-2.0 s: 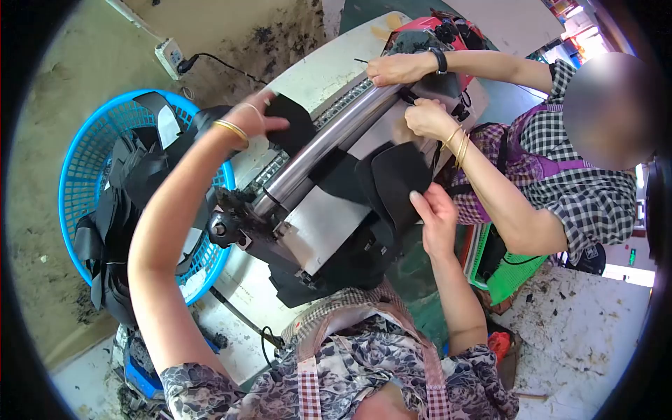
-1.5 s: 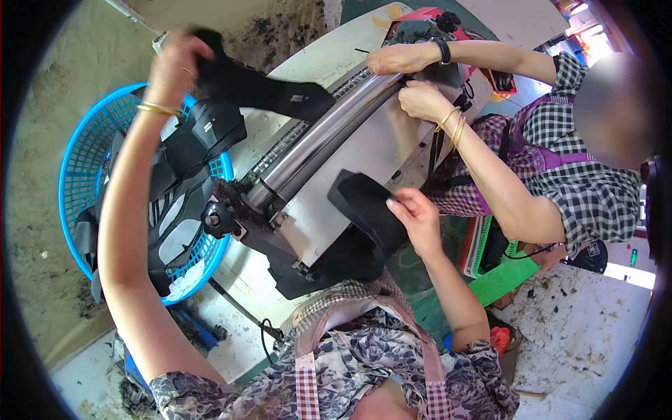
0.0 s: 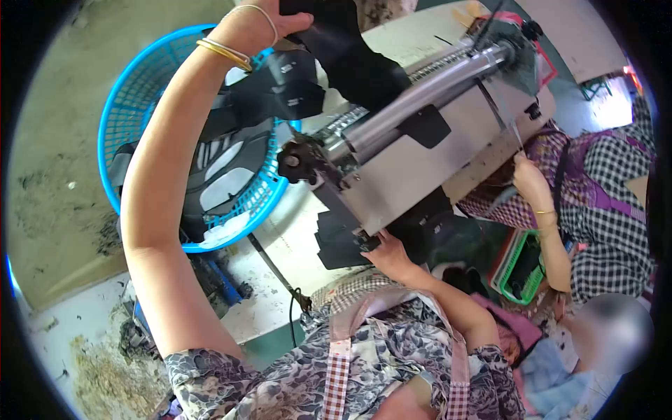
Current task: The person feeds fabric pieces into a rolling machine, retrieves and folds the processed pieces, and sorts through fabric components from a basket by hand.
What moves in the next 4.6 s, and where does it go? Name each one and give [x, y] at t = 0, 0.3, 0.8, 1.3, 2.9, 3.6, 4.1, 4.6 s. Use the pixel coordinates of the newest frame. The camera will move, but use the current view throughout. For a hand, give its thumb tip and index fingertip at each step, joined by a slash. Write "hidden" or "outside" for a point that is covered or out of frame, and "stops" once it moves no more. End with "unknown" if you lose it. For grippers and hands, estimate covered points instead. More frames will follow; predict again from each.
black fabric piece: [362, 69] [264, 67] [282, 86] hidden hidden hidden hidden hidden
black fabric piece: hidden hidden hidden [424, 171] [346, 72] hidden hidden hidden
black fabric piece: hidden hidden hidden hidden hidden [403, 150] [338, 65] [286, 82]
left hand: [296, 9]/outside [197, 66]/[177, 42] [273, 66]/[275, 40] [365, 89]/[367, 90] [264, 4]/outside [375, 101]/[372, 93] [282, 20]/outside [294, 62]/[295, 54]
right hand: [368, 249]/[364, 239] [366, 247]/[357, 232] [380, 251]/[375, 245] [446, 177]/[444, 166] [350, 241]/[350, 229] [430, 146]/[435, 133] [360, 235]/[357, 221] [448, 191]/[448, 188]

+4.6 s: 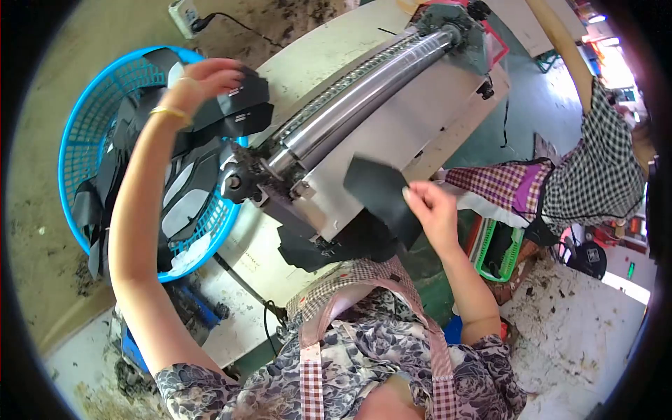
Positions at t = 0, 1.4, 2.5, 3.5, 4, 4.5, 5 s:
black fabric piece: [382, 197] [213, 108] hidden hidden hidden hidden hidden
black fabric piece: hidden [340, 271] [271, 75] hidden hidden hidden hidden
black fabric piece: hidden hidden [355, 197] [279, 86] hidden hidden hidden
black fabric piece: hidden hidden hidden [356, 170] [336, 124] [279, 87] hidden
black fabric piece: hidden hidden hidden hidden [381, 189] [366, 184] [320, 128]
left hand: [225, 77]/[228, 67] [230, 20]/[240, 21] [251, 46]/[262, 47] [274, 64]/[285, 65] [274, 63]/[280, 37] [254, 70]/[266, 72] [266, 66]/[279, 40]
right hand: [402, 195]/[403, 190] [377, 245]/[368, 240] [379, 190]/[380, 176] [383, 180]/[382, 167] [406, 184]/[410, 173] [392, 181]/[393, 171] [407, 193]/[412, 181]

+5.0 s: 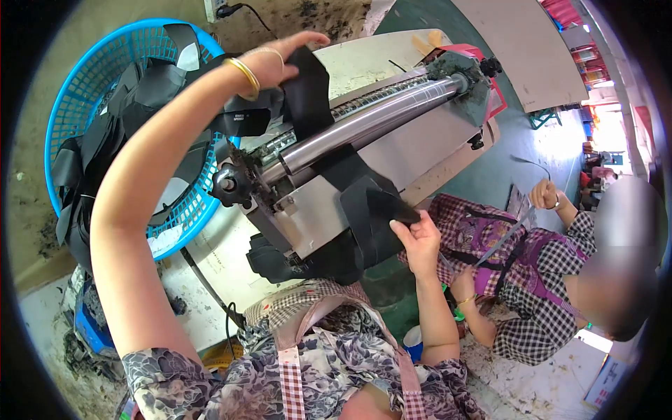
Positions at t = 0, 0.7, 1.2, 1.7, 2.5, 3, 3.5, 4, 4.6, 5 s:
black fabric piece: [373, 223] [330, 189] [292, 110] hidden hidden hidden hidden hidden hidden hidden
black fabric piece: hidden [396, 239] [355, 215] [326, 152] [214, 91] [214, 91] [214, 91] [214, 91] hidden hidden
black fabric piece: hidden hidden hidden hidden hidden [362, 238] [358, 231] [368, 211] [311, 95] [315, 85]
black fabric piece: hidden hidden hidden hidden hidden hidden [389, 247] [380, 239] [371, 231] [373, 223]
left hand: [294, 72]/[316, 51] [301, 113]/[303, 107] [290, 78]/[295, 79] [287, 69]/[304, 40] [161, 55]/[156, 28] [377, 255]/[365, 215] [369, 243]/[364, 231] [332, 139]/[331, 129] [262, 11]/outside [310, 83]/[318, 87]
right hand: [393, 225]/[401, 215] [403, 227]/[404, 221] [368, 214]/[367, 212] [317, 265]/[315, 257] [306, 279]/[299, 268] [384, 243]/[394, 230] [382, 262]/[381, 250] [388, 213]/[390, 205] [391, 223]/[394, 218] [399, 219]/[404, 218]

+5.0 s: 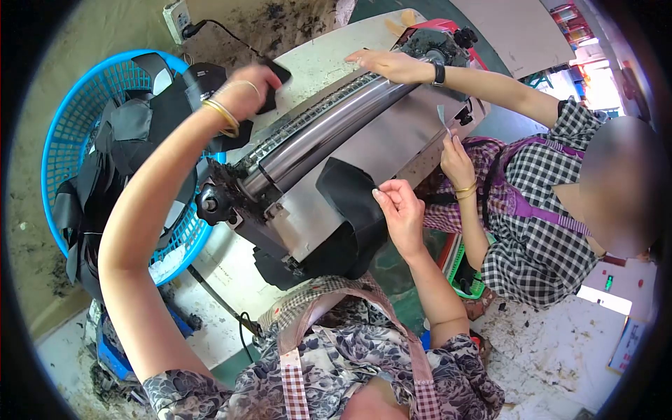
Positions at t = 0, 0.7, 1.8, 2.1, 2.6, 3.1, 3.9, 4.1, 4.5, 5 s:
black fabric piece: [353, 202] [313, 138] hidden hidden hidden hidden hidden hidden hidden hidden
black fabric piece: hidden [366, 222] [248, 102] [189, 104] [189, 104] hidden hidden hidden hidden hidden
black fabric piece: hidden hidden hidden [309, 294] [323, 166] [294, 120] hidden hidden hidden hidden
black fabric piece: hidden hidden hidden hidden [351, 182] [335, 210] [258, 104] [185, 102] [183, 112] hidden
black fabric piece: hidden hidden hidden hidden hidden hidden hidden [284, 278] [350, 234] [309, 156]
left hand: [263, 84]/[273, 85] [259, 79]/[277, 46] [155, 48]/[139, 2] [142, 77]/[128, 57] [299, 139]/[298, 131] [252, 83]/[261, 84] [159, 53]/[161, 11] [122, 90]/[107, 69] [263, 113]/[268, 111] [255, 102]/[256, 94]
right hand: [378, 192]/[383, 191] [383, 210]/[390, 206] [292, 265]/[290, 256] [335, 279]/[329, 278] [370, 171]/[369, 163] [351, 200]/[352, 191] [299, 263]/[293, 253] [306, 268]/[298, 262] [358, 224]/[357, 223] [307, 246]/[308, 238]

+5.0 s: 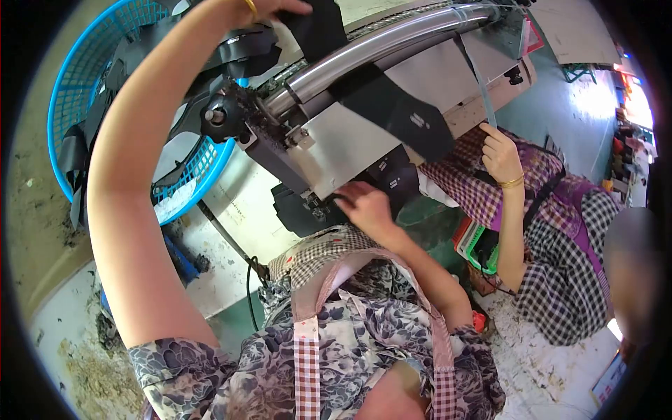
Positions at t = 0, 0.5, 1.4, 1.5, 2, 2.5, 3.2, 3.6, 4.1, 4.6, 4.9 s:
black fabric piece: [370, 92] [293, 1] hidden hidden hidden hidden hidden hidden hidden hidden hidden
black fabric piece: hidden [346, 204] [435, 101] [421, 106] [376, 9] [332, 2] hidden hidden hidden hidden hidden
black fabric piece: hidden hidden [475, 128] [458, 124] [473, 161] [455, 188] outside hidden hidden hidden hidden
black fabric piece: hidden hidden hidden hidden hidden [451, 193] [439, 202] [424, 206] hidden hidden [532, 209]
left hand: [304, 10]/[305, 0] outside [381, 51]/[373, 49] [387, 49]/[378, 46] outside outside unknown
right hand: [343, 198]/[347, 189] [398, 190]/[402, 182] [482, 137]/[487, 141] [476, 135]/[481, 138] [533, 211]/[543, 214] [482, 190]/[488, 181] [478, 232]/[482, 222] [473, 233]/[475, 218] unknown

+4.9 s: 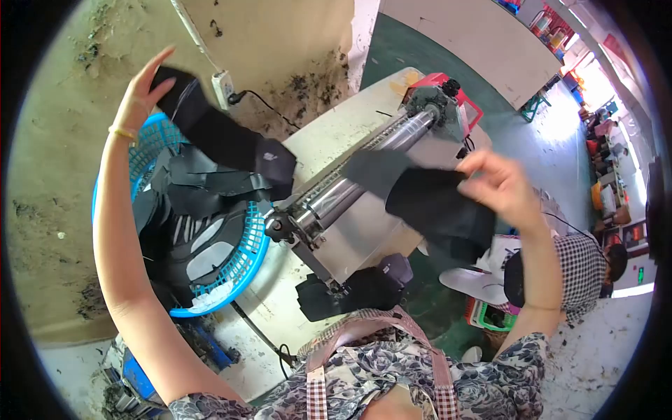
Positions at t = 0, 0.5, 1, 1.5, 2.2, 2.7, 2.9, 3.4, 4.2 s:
black fabric piece: [223, 134] [249, 153] [249, 153] hidden hidden hidden hidden hidden hidden
black fabric piece: [420, 195] [388, 214] [327, 128] [249, 149] [249, 149] [249, 149] hidden hidden hidden
black fabric piece: [446, 215] [402, 227] [420, 221] [393, 232] [332, 166] [244, 142] [233, 153] [233, 153] hidden
left hand: [172, 85]/[173, 52] [337, 172]/[333, 169] [277, 76]/[274, 76] [203, 112]/[202, 105] [291, 124]/[285, 110] [212, 124]/[206, 118] [183, 154]/[174, 149] [369, 159]/[358, 141] [278, 132]/[278, 116]
right hand: [459, 186]/[459, 176] [412, 208]/[411, 204] [437, 209]/[439, 209] [410, 219]/[411, 212] [302, 195]/[308, 172] [343, 150]/[342, 141] [350, 146]/[347, 135] [396, 205]/[380, 138] [333, 303]/[333, 297]

